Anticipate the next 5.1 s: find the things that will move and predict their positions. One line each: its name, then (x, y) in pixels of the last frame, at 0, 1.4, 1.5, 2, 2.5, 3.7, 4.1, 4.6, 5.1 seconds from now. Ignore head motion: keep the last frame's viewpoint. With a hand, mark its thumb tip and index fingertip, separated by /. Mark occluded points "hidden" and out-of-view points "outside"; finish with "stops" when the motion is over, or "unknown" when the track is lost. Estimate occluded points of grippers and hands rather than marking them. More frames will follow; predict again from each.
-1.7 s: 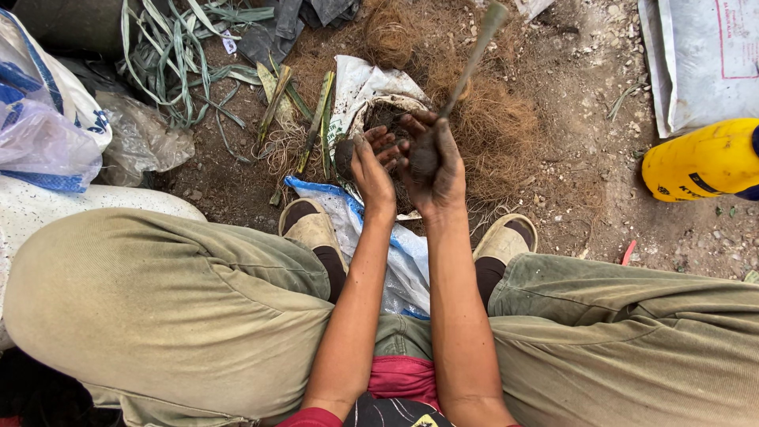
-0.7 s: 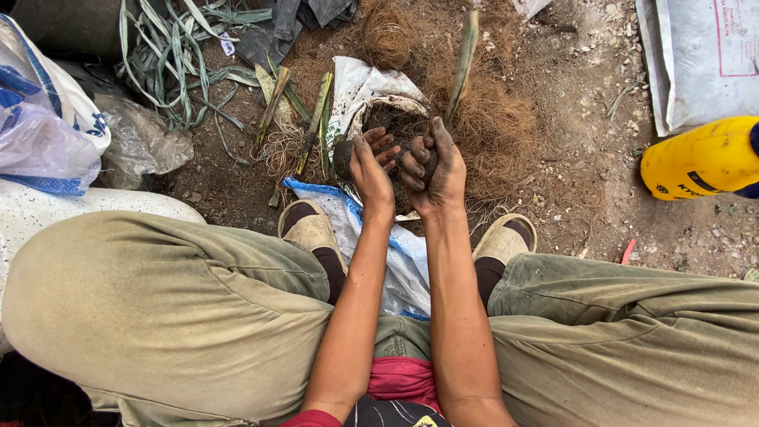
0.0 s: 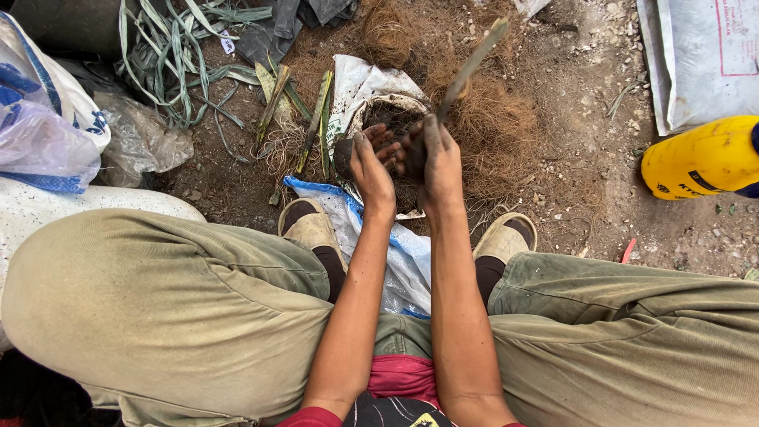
plant cutting with soil ball: (422, 148) (364, 159) (365, 159) (367, 154) (374, 151) (386, 149) stops
dark clump of loose soil: hidden (403, 146) (404, 148) (413, 129) (414, 127) (418, 133) (414, 124) (413, 120) (440, 122)
left hand: (356, 135)/(382, 127) (344, 133)/(354, 137) (344, 134)/(356, 139) (371, 133)/(368, 135) (392, 134)/(389, 131) (403, 137)/(401, 137) (407, 142)/(403, 146) (398, 136)/(398, 131) (405, 141)/(403, 130)
right hand: (430, 120)/(416, 135) (398, 168)/(415, 147) (398, 172)/(421, 143) (415, 137)/(411, 138) (412, 134)/(408, 129) (416, 136)/(413, 135) (435, 125)/(425, 123) (415, 132)/(414, 135) (432, 132)/(438, 123)

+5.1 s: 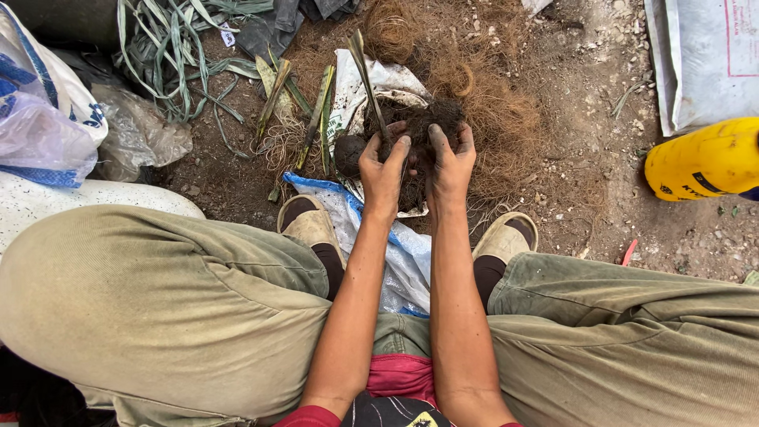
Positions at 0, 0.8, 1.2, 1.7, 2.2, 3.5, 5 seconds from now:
plant cutting with soil ball: (388, 145) (389, 147) (403, 147) (377, 143) (372, 145) (422, 150) (412, 145)
dark clump of loose soil: (442, 120) (424, 119) (447, 123) (427, 121) hidden hidden hidden
left hand: (406, 139)/(404, 127) (413, 141)/(408, 134) (425, 147)/(414, 138) (377, 134)/(367, 118) (348, 132)/(350, 125) (400, 144)/(393, 129) (393, 137)/(397, 123)
right hand: (434, 130)/(440, 120) (416, 133)/(414, 131) (437, 125)/(435, 119) (417, 129)/(414, 121) (404, 165)/(387, 129) (457, 127)/(413, 140) (418, 127)/(409, 130)

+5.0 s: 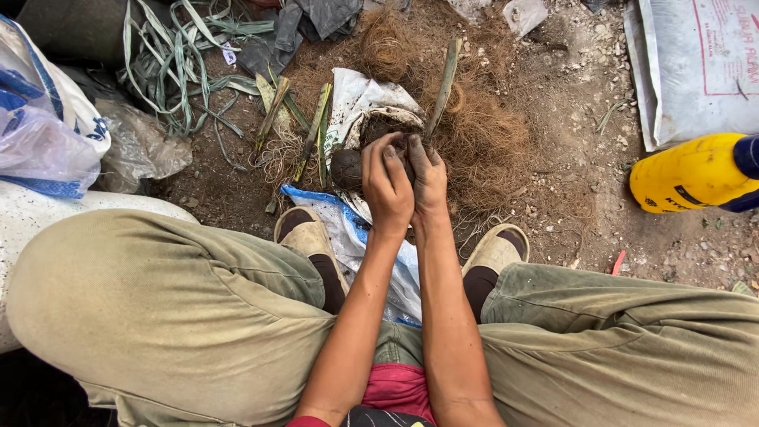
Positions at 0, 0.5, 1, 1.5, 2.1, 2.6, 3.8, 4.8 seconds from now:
plant cutting with soil ball: (409, 159) (423, 165) (422, 164) (409, 156) (413, 165) (385, 166) (396, 167) (396, 154)
left hand: (391, 151)/(394, 137) (354, 149)/(379, 138) (355, 151)/(377, 141) (352, 148)/(377, 141) (362, 142)/(390, 129) (351, 140)/(381, 147) (382, 140)/(386, 164) (380, 135)/(390, 147)
right hand: (415, 141)/(406, 144) (446, 138)/(423, 148) (440, 145)/(421, 141) (428, 141)/(412, 139) (432, 137)/(417, 147) (392, 148)/(373, 152) (403, 144)/(388, 148) (404, 137)/(383, 142)

